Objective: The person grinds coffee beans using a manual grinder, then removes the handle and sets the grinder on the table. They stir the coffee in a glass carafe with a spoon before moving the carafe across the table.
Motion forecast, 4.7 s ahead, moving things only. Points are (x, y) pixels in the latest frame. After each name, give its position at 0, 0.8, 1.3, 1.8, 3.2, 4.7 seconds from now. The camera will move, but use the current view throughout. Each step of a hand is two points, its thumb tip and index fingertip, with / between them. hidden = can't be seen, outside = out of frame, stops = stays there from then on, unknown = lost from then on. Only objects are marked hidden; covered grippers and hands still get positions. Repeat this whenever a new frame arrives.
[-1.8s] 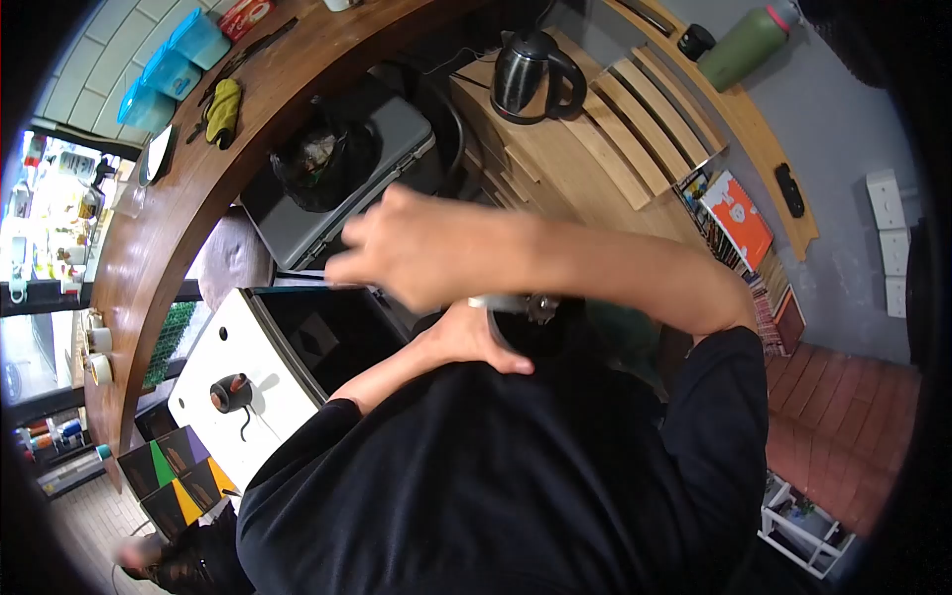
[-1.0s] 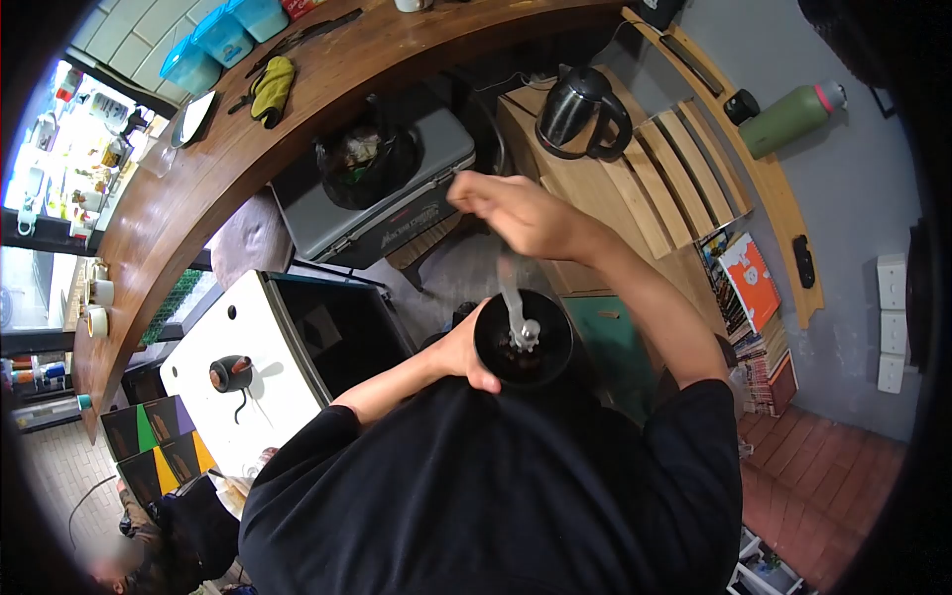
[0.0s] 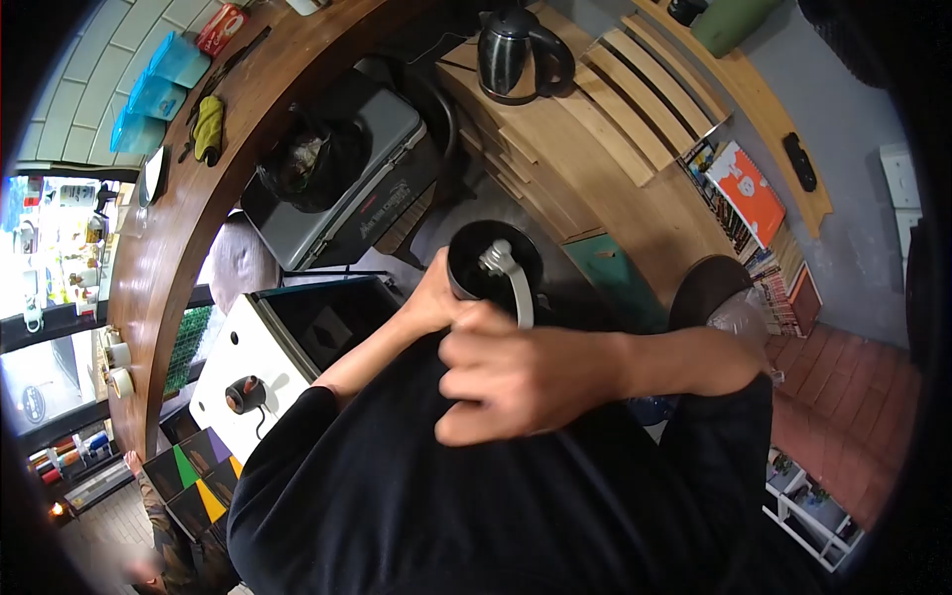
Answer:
black manual coffee grinder: (494, 265) (518, 297) (506, 306) (475, 292) (453, 295) (503, 284)
left hand: (498, 312)/(502, 249) (488, 341)/(522, 266) (473, 371)/(520, 276) (455, 367)/(491, 257) (476, 366)/(461, 261) (494, 327)/(476, 266)
right hand: (470, 417)/(476, 417) (418, 182)/(397, 183) (600, 209)/(596, 205) (539, 326)/(535, 204) (501, 307)/(556, 265) (335, 407)/(343, 382)

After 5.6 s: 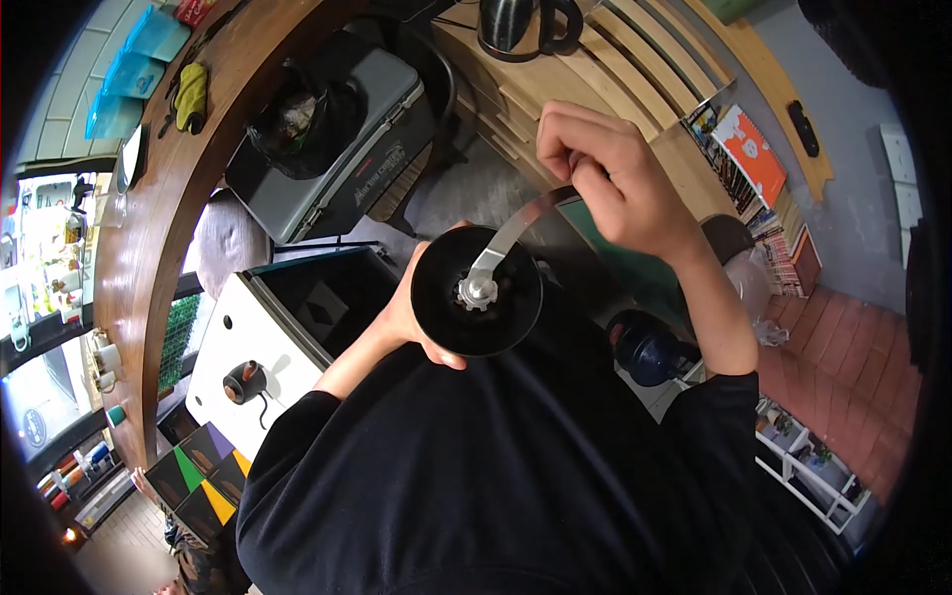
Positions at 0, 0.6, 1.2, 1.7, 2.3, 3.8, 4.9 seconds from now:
black manual coffee grinder: (476, 292) (485, 279) (496, 262) (521, 327) (597, 403) (643, 359) (580, 388)
left hand: (459, 373)/(495, 247) (486, 366)/(498, 226) (498, 343)/(509, 213) (531, 410)/(528, 272) (597, 456)/(576, 341) (649, 422)/(640, 301) (543, 441)/(586, 312)
right hand: (582, 171)/(577, 173) (576, 179)/(572, 186) (600, 361)/(609, 366) (633, 441)/(619, 447) (688, 493)/(692, 487) (544, 525)/(549, 505) (556, 234)/(559, 236)

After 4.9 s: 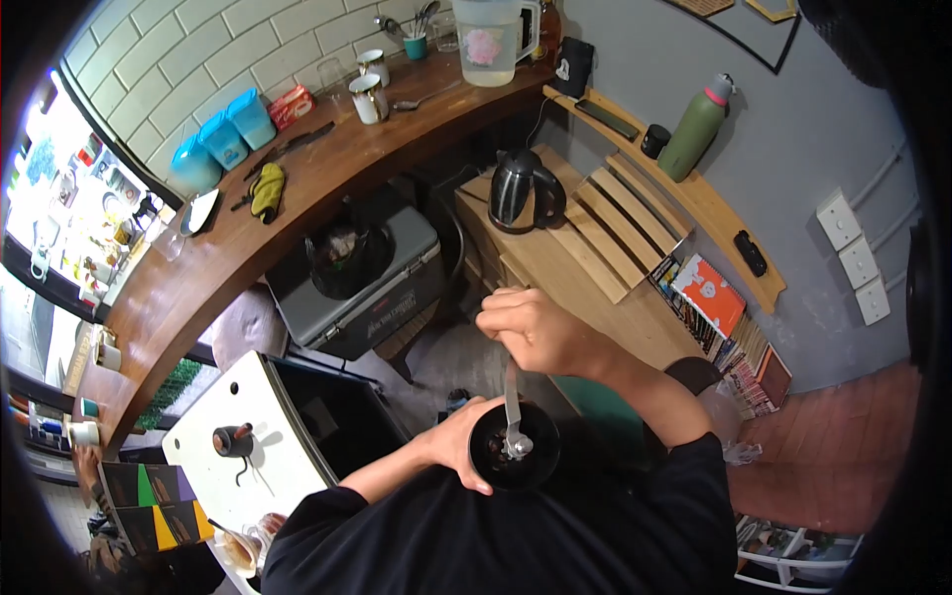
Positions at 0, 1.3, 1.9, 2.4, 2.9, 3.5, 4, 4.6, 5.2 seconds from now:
black manual coffee grinder: (513, 446) (462, 366) (452, 360) (443, 353) (433, 327) (478, 326) (472, 352) (475, 348) (468, 316)
left hand: (485, 492)/(527, 404) (437, 396)/(477, 336) (448, 412)/(467, 340) (456, 408)/(452, 324) (449, 373)/(452, 317) (482, 392)/(486, 345) (460, 402)/(483, 330) (463, 390)/(481, 321) (451, 352)/(482, 308)
right hand: (497, 334)/(499, 336) (488, 394)/(512, 308) (506, 380)/(519, 325) (492, 363)/(520, 338) (491, 353)/(468, 353) (390, 427)/(378, 418) (381, 284)/(374, 285) (544, 281)/(506, 272) (500, 337)/(502, 257)

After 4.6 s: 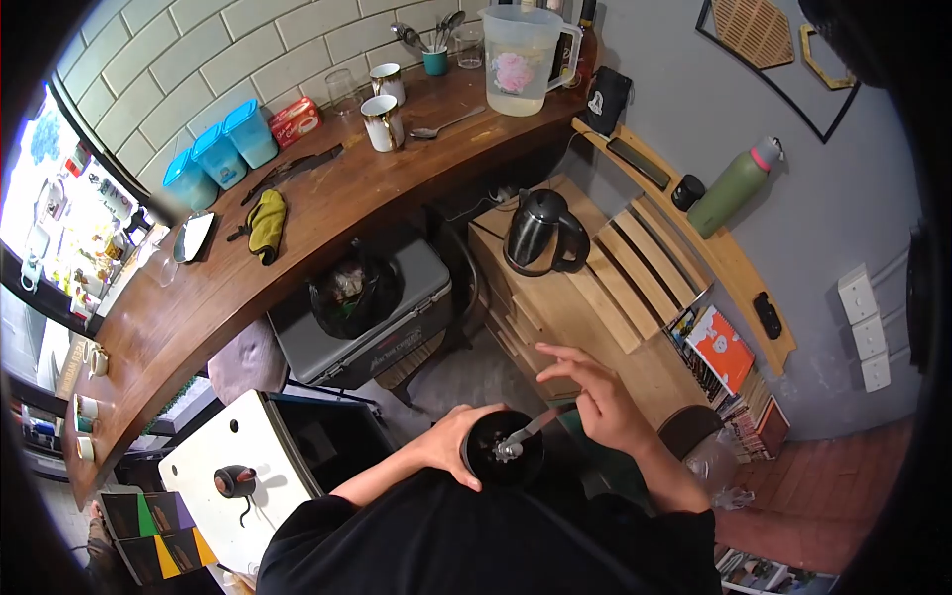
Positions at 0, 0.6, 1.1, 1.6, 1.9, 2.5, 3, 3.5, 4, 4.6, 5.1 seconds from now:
black manual coffee grinder: (504, 449) (498, 412) (503, 437) (511, 453) (511, 448) (479, 420) (463, 410) (445, 412) (509, 432) (459, 444) (471, 430)
left hand: (490, 487)/(508, 411) (480, 452)/(508, 393) (500, 484)/(508, 414) (499, 492)/(512, 418) (499, 485)/(513, 412) (492, 456)/(482, 395) (483, 449)/(473, 386) (466, 455)/(466, 393) (492, 434)/(487, 400) (458, 483)/(470, 420) (478, 446)/(483, 421)
right hand: (582, 386)/(545, 378) (530, 439)/(539, 355) (542, 449)/(552, 385) (541, 463)/(575, 417) (533, 474)/(569, 414) (508, 441)/(529, 391) (495, 439)/(529, 411) (505, 482)/(492, 484) (394, 529)/(384, 521) (502, 370)/(466, 367) (494, 510)/(465, 523)

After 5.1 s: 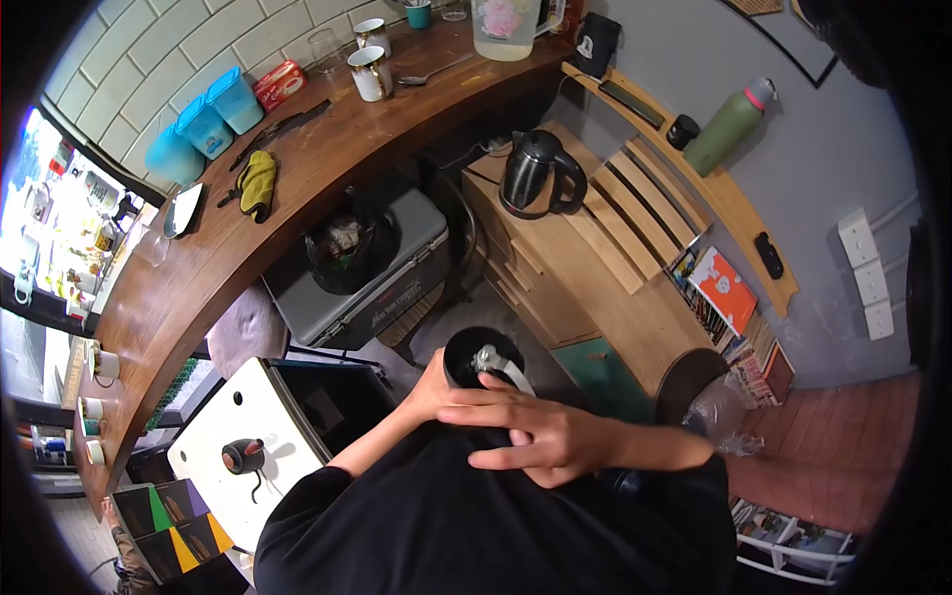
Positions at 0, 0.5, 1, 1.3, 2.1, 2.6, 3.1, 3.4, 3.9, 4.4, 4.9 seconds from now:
black manual coffee grinder: (483, 363) (494, 402) (486, 393) (476, 377) (498, 378) (486, 355) (504, 323) (472, 315) (459, 342) (447, 366) (467, 378)
left hand: (491, 382)/(494, 358) (488, 450)/(502, 372) (483, 434)/(494, 368) (485, 410)/(486, 353) (496, 423)/(504, 363) (488, 390)/(493, 345) (522, 390)/(513, 329) (505, 396)/(496, 340) (502, 416)/(495, 362) (443, 398)/(454, 337) (461, 423)/(477, 355)
right hand: (516, 446)/(487, 461) (435, 310)/(410, 319) (552, 328)/(518, 333) (553, 398)/(506, 414) (495, 284)/(458, 284) (565, 372)/(528, 381) (379, 429)/(386, 395) (385, 411)/(373, 400) (373, 418)/(373, 398) (471, 278)/(472, 273) (551, 351)/(555, 347)

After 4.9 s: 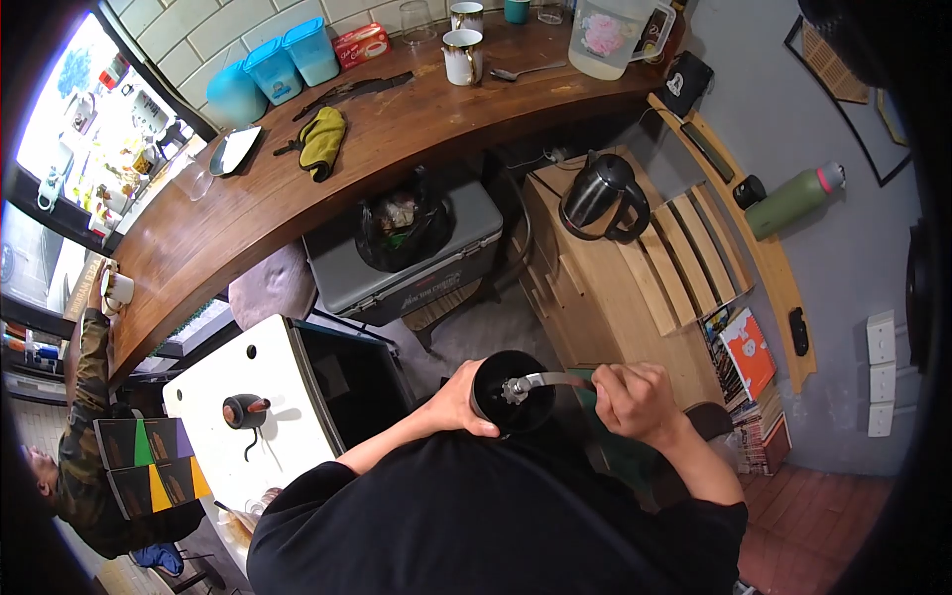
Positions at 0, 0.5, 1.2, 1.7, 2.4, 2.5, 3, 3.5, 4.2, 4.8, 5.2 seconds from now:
black manual coffee grinder: (512, 393) (520, 373) (522, 390) (507, 368) (496, 370) (496, 369) (531, 373) (562, 419) (542, 386) (534, 384) (520, 388)
left hand: (497, 436)/(523, 371) (518, 417)/(524, 351) (530, 433)/(527, 366) (512, 405)/(514, 344) (487, 411)/(505, 338) (489, 413)/(507, 341) (537, 403)/(530, 350) (544, 465)/(558, 376) (525, 418)/(551, 361) (519, 431)/(547, 364) (498, 432)/(534, 359)
right hand: (599, 384)/(604, 382) (546, 410)/(579, 335) (549, 427)/(576, 379) (591, 389)/(607, 384) (573, 409)/(578, 396) (572, 408)/(574, 394) (542, 473)/(554, 475) (435, 395)/(412, 373) (584, 317)/(577, 299) (582, 383)/(567, 290) (560, 414)/(552, 315)

